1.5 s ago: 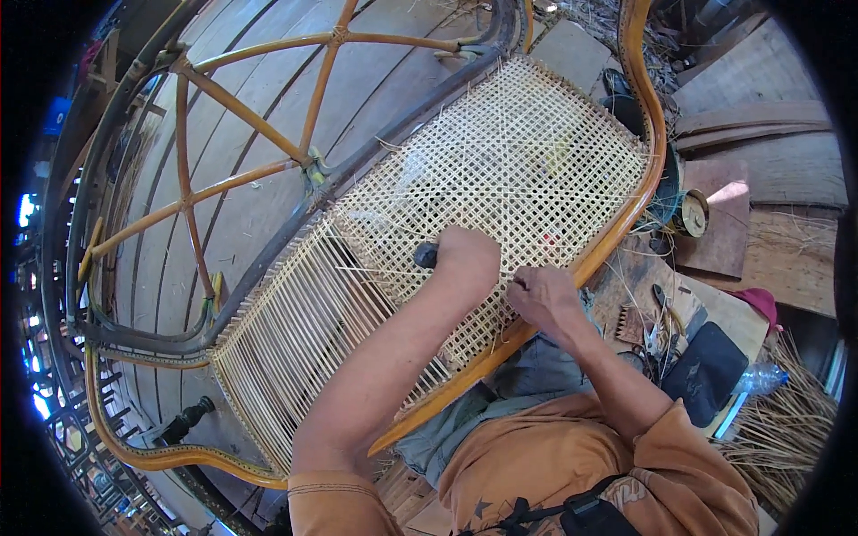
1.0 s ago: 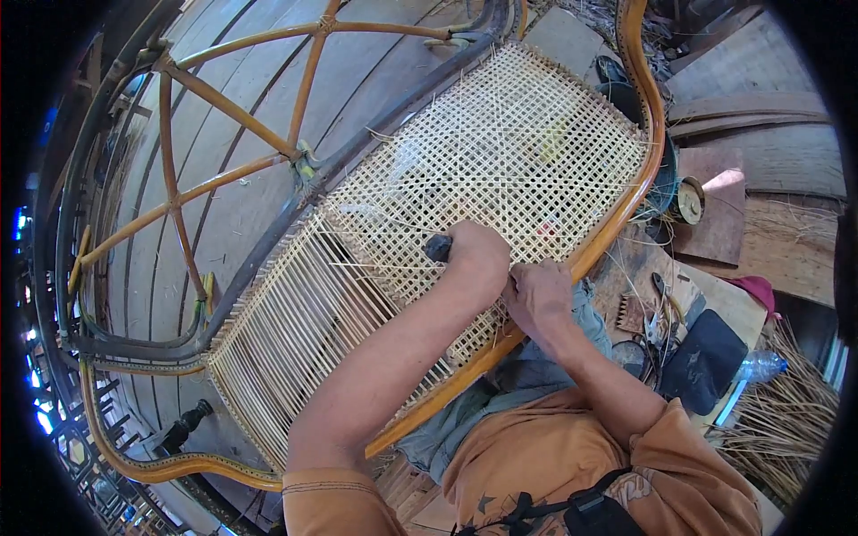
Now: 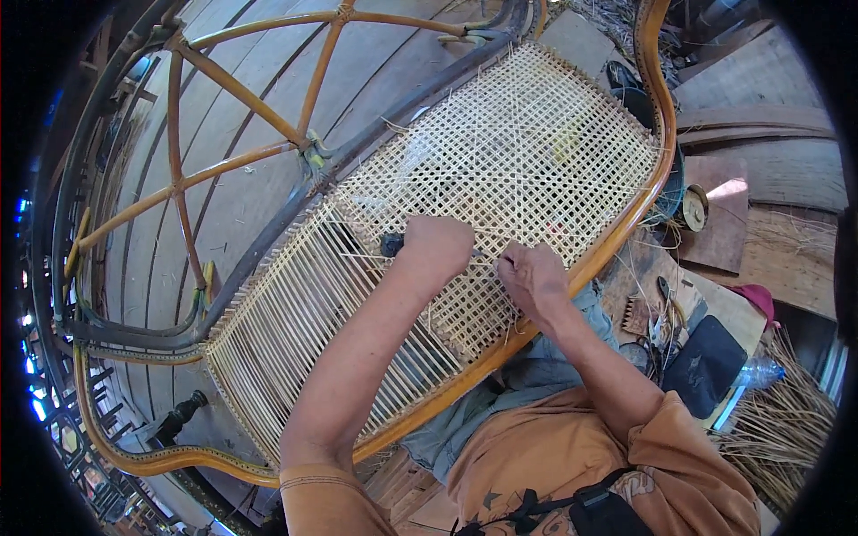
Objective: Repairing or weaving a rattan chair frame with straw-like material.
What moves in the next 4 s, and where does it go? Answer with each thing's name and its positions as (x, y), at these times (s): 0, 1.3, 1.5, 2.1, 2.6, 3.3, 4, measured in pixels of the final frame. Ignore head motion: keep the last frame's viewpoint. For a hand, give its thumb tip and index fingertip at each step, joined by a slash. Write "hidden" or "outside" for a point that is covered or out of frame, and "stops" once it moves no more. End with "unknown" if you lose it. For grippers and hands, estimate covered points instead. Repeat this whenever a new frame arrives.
small knife with black handle: (395, 245) (344, 243) (329, 237) (410, 234) (398, 239) (343, 242) (408, 232)
thin rattan weaving strand: (485, 259) (458, 258) (450, 234) (491, 259) (481, 251) (451, 239) (486, 252)
left hand: (463, 250)/(447, 250) (420, 240)/(398, 239) (414, 239)/(398, 238) (461, 247)/(457, 248) (469, 252)/(450, 249) (443, 238)/(407, 240) (453, 245)/(449, 246)
right hand: (503, 262)/(511, 266) (503, 257)/(507, 257) (476, 249)/(479, 252) (495, 267)/(500, 270) (492, 262)/(499, 261) (463, 245)/(472, 253) (487, 262)/(496, 266)

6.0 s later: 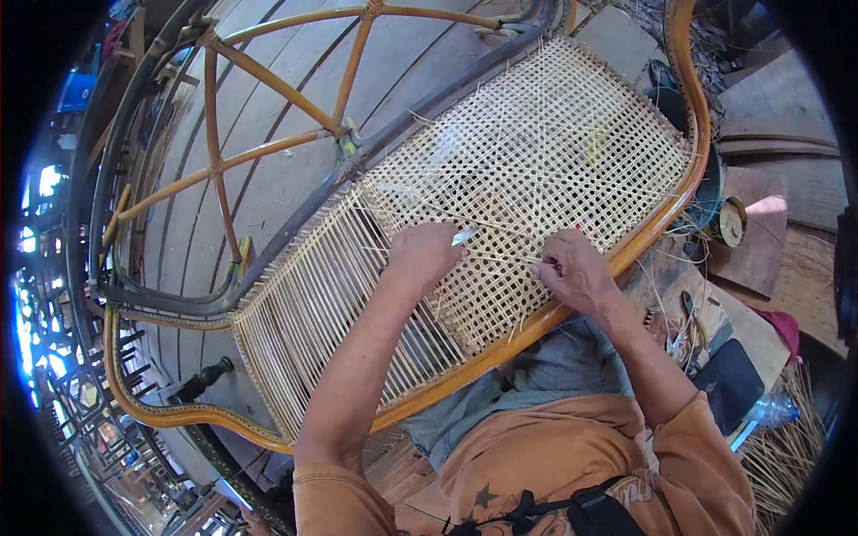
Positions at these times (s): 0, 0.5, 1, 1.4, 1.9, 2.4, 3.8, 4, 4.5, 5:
rattan chair frame with woven cane panel: (390, 196) (390, 196) (390, 196) (390, 196) (385, 193) (384, 196) (403, 201) (402, 207) (400, 211) (406, 195)
small knife with black handle: (459, 239) (466, 240) (392, 231) (371, 228) (283, 253) (429, 332) (424, 479) (431, 483) (421, 503) (463, 339)
thin rattan weaving strand: (499, 259) (504, 255) (463, 247) (450, 245) (446, 254) stops
left hand: (462, 252)/(445, 241) (468, 252)/(449, 250) (400, 240)/(380, 238) (379, 236)/(362, 237) (292, 255)/(278, 258) (425, 340)/(417, 348) (381, 457)/(392, 454) (408, 455)/(420, 450) (397, 477)/(419, 478) (455, 349)/(452, 346)
right hand: (541, 266)/(553, 265) (532, 266)/(545, 260) (525, 263)/(528, 255) (530, 260)/(530, 252) (527, 231)/(520, 220) (506, 226)/(509, 225) (624, 186)/(628, 181) (629, 165)/(633, 160) (624, 159)/(627, 155) (592, 188)/(588, 180)

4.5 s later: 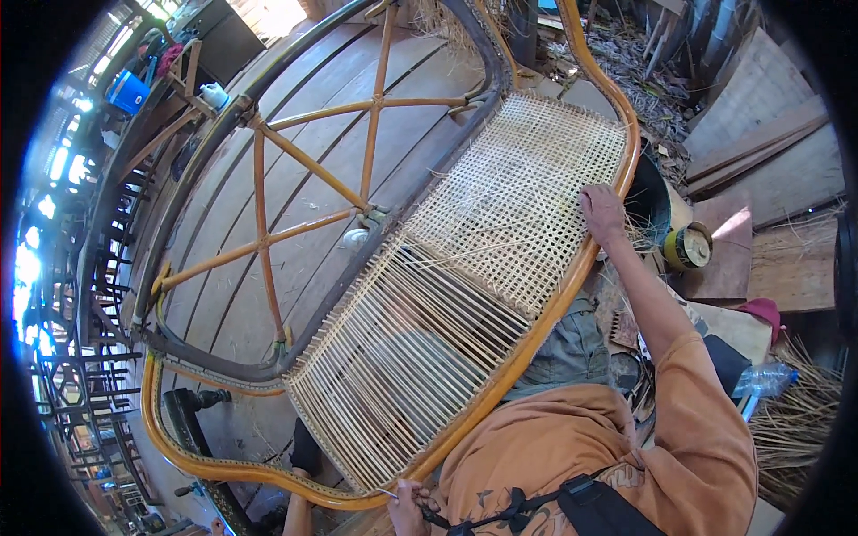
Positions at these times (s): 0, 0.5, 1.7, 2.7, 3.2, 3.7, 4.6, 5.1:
small knife with black handle: (422, 509) (464, 336) hidden hidden (474, 232) (414, 236) (462, 241) (459, 236)
thin rattan weaving strand: (463, 259) (463, 259) (481, 230) (524, 238) (521, 226) (501, 239) (519, 241) (514, 240)
left hand: (400, 478)/(420, 484) (458, 341)/(456, 345) (536, 244)/(532, 251) (509, 256)/(506, 258) (520, 249)/(515, 240) (477, 243)/(461, 237) (501, 247)/(500, 246) (509, 247)/(499, 245)
right hand: (583, 195)/(585, 193) (559, 219)/(557, 215) (517, 218)/(520, 222) (541, 250)/(549, 255) (546, 243)/(535, 237) (553, 246)/(553, 247) (537, 251)/(544, 256) (531, 248)/(533, 246)

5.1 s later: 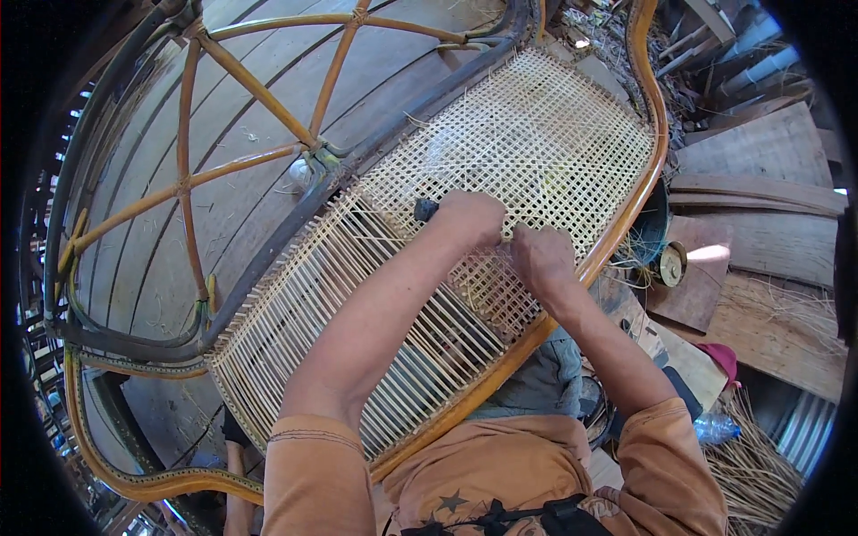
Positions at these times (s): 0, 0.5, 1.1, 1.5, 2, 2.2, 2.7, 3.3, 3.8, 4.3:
small knife with black handle: (428, 210) (406, 215) (421, 211) (426, 204) (477, 223) (475, 225) (476, 227) (474, 226) (430, 219) (395, 228)
thin rattan weaving strand: (507, 241) (495, 244) (502, 243) (500, 237) (506, 245) (500, 243) (509, 247) (507, 243) (476, 241) (460, 242)
left hand: (490, 239)/(476, 230) (469, 236)/(460, 229) (474, 239)/(473, 234) (476, 236)/(470, 226) (480, 243)/(459, 244) (480, 247)/(457, 245) (484, 248)/(461, 245) (482, 246)/(463, 244) (425, 235)/(406, 233) (396, 245)/(379, 248)
right hand: (517, 245)/(520, 242) (507, 247)/(516, 247) (510, 252)/(516, 249) (507, 245)/(513, 241) (527, 238)/(530, 230) (521, 250)/(526, 245) (530, 254)/(542, 250) (539, 248)/(545, 246) (524, 245)/(534, 239) (521, 242)/(526, 235)

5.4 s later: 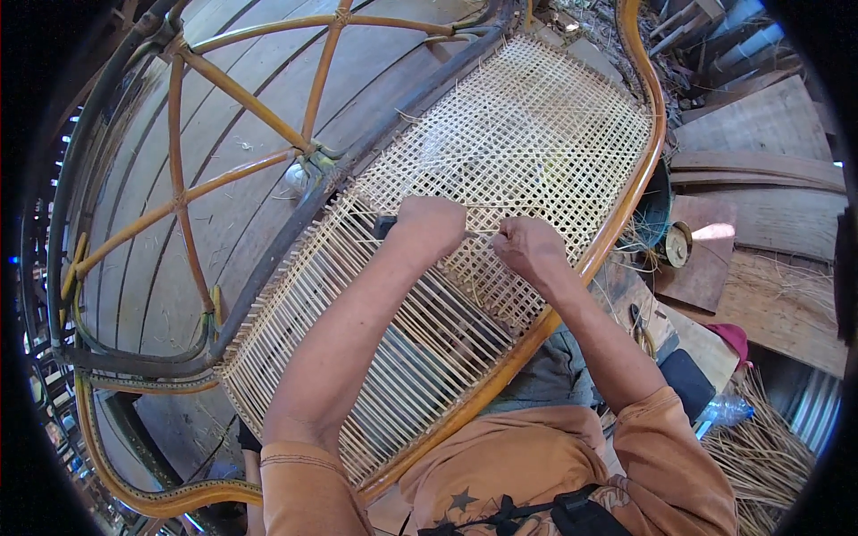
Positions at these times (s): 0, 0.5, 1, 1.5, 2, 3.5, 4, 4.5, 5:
small knife with black handle: (386, 228) (418, 204) (399, 216) (369, 228) (409, 206) (382, 221) (408, 204) (384, 208) (427, 222)
thin rattan weaving strand: (480, 234) (494, 240) (482, 237) (466, 233) (486, 234) (467, 236) (480, 233) (461, 239) (463, 233)
left hand: (449, 234)/(443, 233) (464, 229)/(463, 228) (464, 235)/(454, 232) (444, 235)/(429, 231) (458, 230)/(456, 229) (437, 232)/(433, 234) (450, 231)/(450, 227) (436, 231)/(433, 226) (427, 235)/(415, 234)
right hand: (500, 238)/(506, 243) (498, 246)/(507, 248) (494, 243)/(502, 249) (477, 240)/(489, 249) (491, 245)/(499, 249) (476, 247)/(483, 246) (476, 244)/(484, 244) (473, 244)/(485, 244) (493, 243)/(493, 236)

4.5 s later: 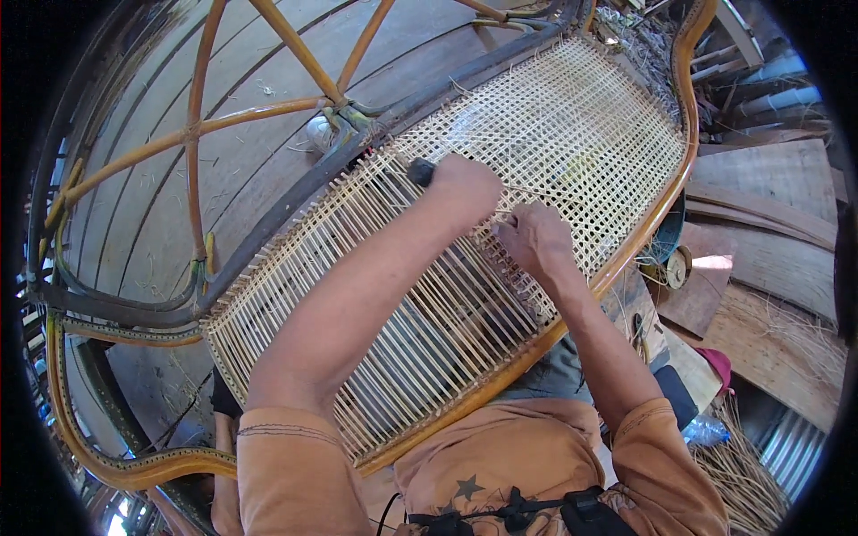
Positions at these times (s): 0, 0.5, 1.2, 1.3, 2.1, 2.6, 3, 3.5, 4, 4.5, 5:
small knife with black handle: (424, 172) (467, 194) (451, 195) (443, 194) (392, 178) (430, 169) (419, 168) (372, 160) (362, 161) (414, 161) (421, 169)
thin rattan weaving strand: (496, 218) (501, 212) (486, 212) (482, 212) (486, 212) (501, 211) (498, 212) (466, 208) (467, 203) (489, 213) (496, 213)
left hand: (475, 204)/(470, 199) (466, 207)/(450, 204) (436, 209)/(424, 208) (433, 209)/(421, 210) (459, 196)/(449, 197) (477, 198)/(472, 199) (474, 204)/(470, 199) (435, 188)/(431, 181) (445, 191)/(432, 183) (465, 195)/(460, 193) (471, 200)/(465, 199)
right hand: (506, 225)/(517, 227) (529, 228)/(530, 221) (525, 214)/(533, 213) (524, 215)/(532, 214) (502, 221)/(507, 226) (498, 227)/(509, 230) (503, 227)/(506, 227) (492, 214)/(495, 211) (475, 208)/(477, 222) (488, 225)/(498, 230) (489, 225)/(499, 229)

